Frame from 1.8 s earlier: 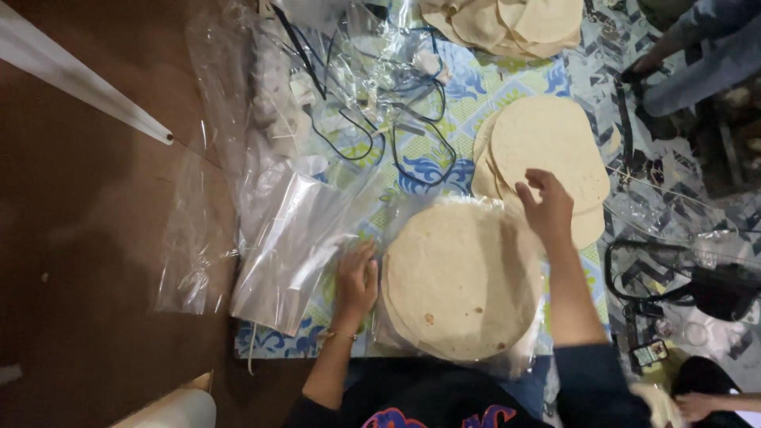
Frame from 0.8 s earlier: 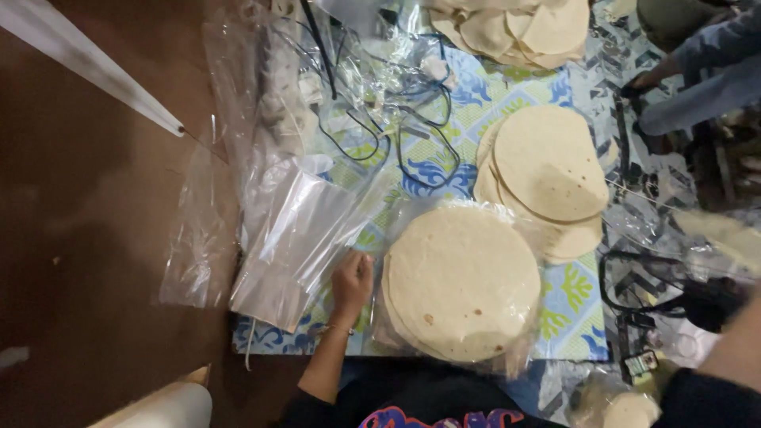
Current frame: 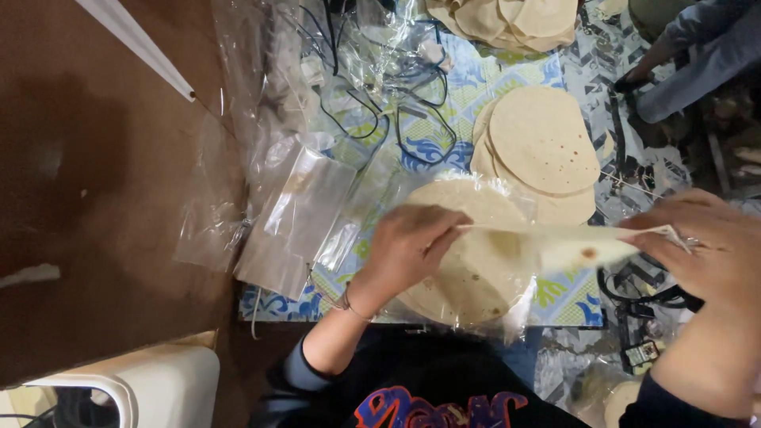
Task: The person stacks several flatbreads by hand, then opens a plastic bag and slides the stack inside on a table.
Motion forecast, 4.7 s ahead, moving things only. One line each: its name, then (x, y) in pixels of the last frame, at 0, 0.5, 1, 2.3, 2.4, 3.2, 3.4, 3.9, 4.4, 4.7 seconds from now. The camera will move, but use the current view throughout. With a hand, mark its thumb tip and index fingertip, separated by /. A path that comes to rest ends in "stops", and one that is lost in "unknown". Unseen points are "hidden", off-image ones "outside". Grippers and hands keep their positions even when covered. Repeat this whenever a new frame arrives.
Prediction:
round pale flatbread: (559, 246) (472, 252) stops
clear plastic sheet: (360, 212) (360, 212) (360, 212) (440, 248) (448, 256) (461, 252) (462, 255) (459, 254) (461, 258) (474, 259)
left hand: (464, 236)/(460, 227) (416, 291)/(420, 284) (398, 300)/(405, 291) (407, 256)/(405, 255) (396, 253)/(394, 249) (452, 284)/(451, 253) (469, 290)/(458, 265) (452, 282)/(450, 257) (467, 301)/(459, 283) (307, 226)/(304, 219)
right hand: (628, 253)/(627, 232) (514, 310)/(505, 295) (506, 333)/(502, 316) (479, 276)/(471, 271) (477, 277)/(473, 277) (484, 279)/(481, 280) (479, 276)/(477, 281) (492, 291)/(481, 286) (477, 290)/(495, 299) (563, 277)/(568, 290)

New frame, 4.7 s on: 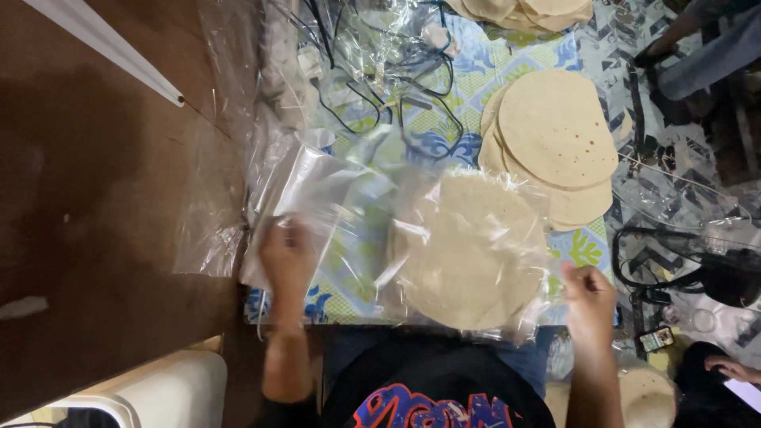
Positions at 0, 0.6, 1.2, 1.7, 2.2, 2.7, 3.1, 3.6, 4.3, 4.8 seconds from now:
clear plastic sheet: (473, 256) (534, 260) (475, 255) (486, 246) (466, 254) stops
clear plastic sheet: (339, 214) (290, 203) (295, 218) stops
left hand: (301, 229)/(298, 221) (321, 250)/(278, 237) (438, 272)/(417, 238) (419, 223)/(404, 193) (401, 235)/(379, 210) (394, 278)/(379, 263) (424, 257)/(415, 238) (385, 240)/(378, 221) (369, 249)/(368, 240) (367, 248)/(365, 239)
right hand: (564, 272)/(570, 285) (591, 292)/(591, 282) (539, 260)/(538, 264) (574, 252)/(565, 247) (535, 263)/(534, 265) (538, 305)/(538, 300) (537, 263)/(559, 251) (516, 199)/(531, 183) (507, 150)/(513, 145) (510, 155)/(513, 148)

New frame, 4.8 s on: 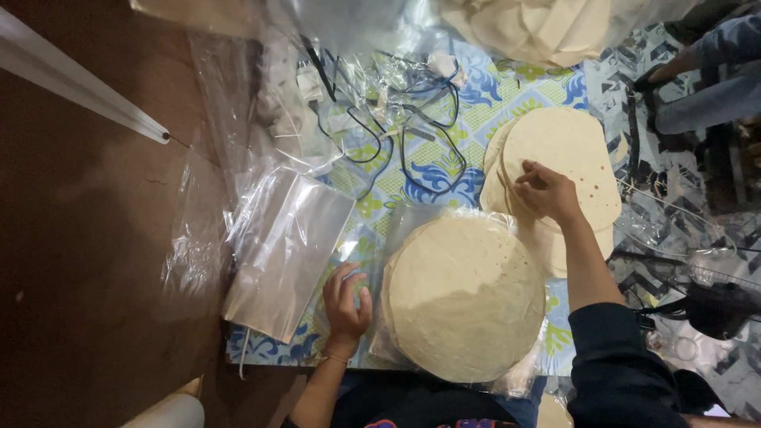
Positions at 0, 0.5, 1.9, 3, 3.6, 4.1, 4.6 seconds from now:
round flatbread with small brown specks: (561, 170) (562, 170) (562, 169) (562, 168) (627, 158) (610, 264) outside
left hand: (363, 286)/(361, 275) (362, 284)/(361, 275) (360, 284)/(361, 277) (361, 284)/(362, 277) (362, 284)/(362, 277) (357, 293)/(349, 282) outside
right hand: (519, 186)/(523, 178) (521, 190)/(525, 184) (523, 188)/(528, 181) (524, 189)/(527, 184) (666, 164)/(694, 153) unknown

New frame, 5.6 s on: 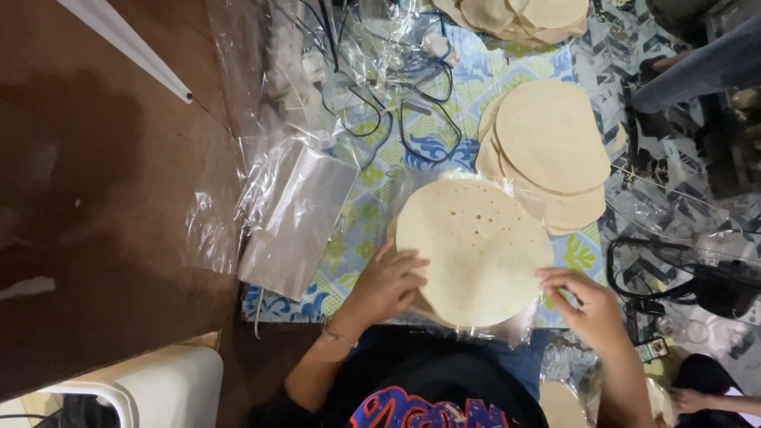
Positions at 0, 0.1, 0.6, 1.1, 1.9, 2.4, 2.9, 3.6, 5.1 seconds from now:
clear plastic sheet: (296, 218) (296, 218) (318, 215) (473, 258) (472, 251) (484, 256) (472, 254) (464, 258) (461, 258)
left hand: (414, 289)/(423, 281) (403, 306)/(407, 301) (331, 230)/(328, 221) (481, 282)/(482, 267) (437, 293)/(417, 257) (448, 246)/(431, 209) (416, 255)/(398, 239) (389, 252)/(374, 241) (368, 240)/(367, 225)
right hand: (548, 287)/(544, 284) (538, 307)/(530, 298) (543, 296)/(539, 284) (573, 254)/(528, 232) (546, 240)/(542, 240) (561, 241)/(561, 237) (549, 279)/(548, 269) (537, 284)/(541, 279) (519, 157)/(528, 149)

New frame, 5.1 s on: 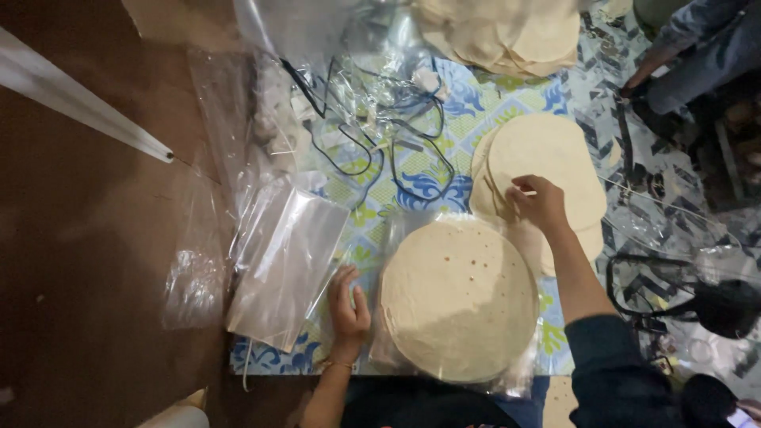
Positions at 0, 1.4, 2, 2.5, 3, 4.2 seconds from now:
plain round flatbread: (547, 170) (543, 174) (597, 180) (625, 238) hidden (453, 290)
left hand: (358, 288)/(357, 271) (355, 285)/(360, 288) (355, 289)/(360, 290) (351, 293)/(357, 293) (486, 392)/(464, 322) (409, 357)/(410, 350)
right hand: (510, 191)/(519, 182) (501, 189)/(506, 187) (644, 204)/(663, 197) (658, 248)/(661, 251) unknown

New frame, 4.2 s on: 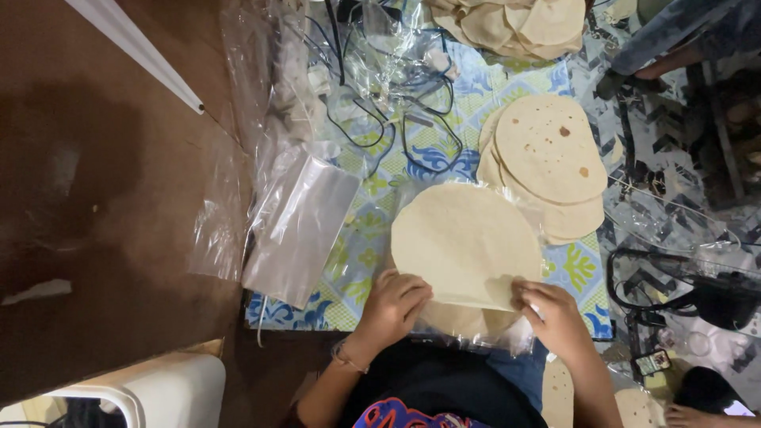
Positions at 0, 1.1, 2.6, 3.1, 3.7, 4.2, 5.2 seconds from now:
clear plastic sheet: hidden (472, 254) (491, 257) (470, 255) (465, 262) stops
left hand: (423, 303)/(424, 296) (445, 279)/(450, 258) (423, 268)/(412, 234) (411, 227)/(392, 203) (394, 285)/(376, 255) (391, 307)/(382, 282) (382, 256)/(375, 238)
right hand: (520, 307)/(520, 298) (481, 282)/(479, 259) (588, 307)/(569, 329) (543, 272)/(534, 274) (538, 309)/(545, 280) (534, 325)/(543, 302) (552, 232)/(560, 230)

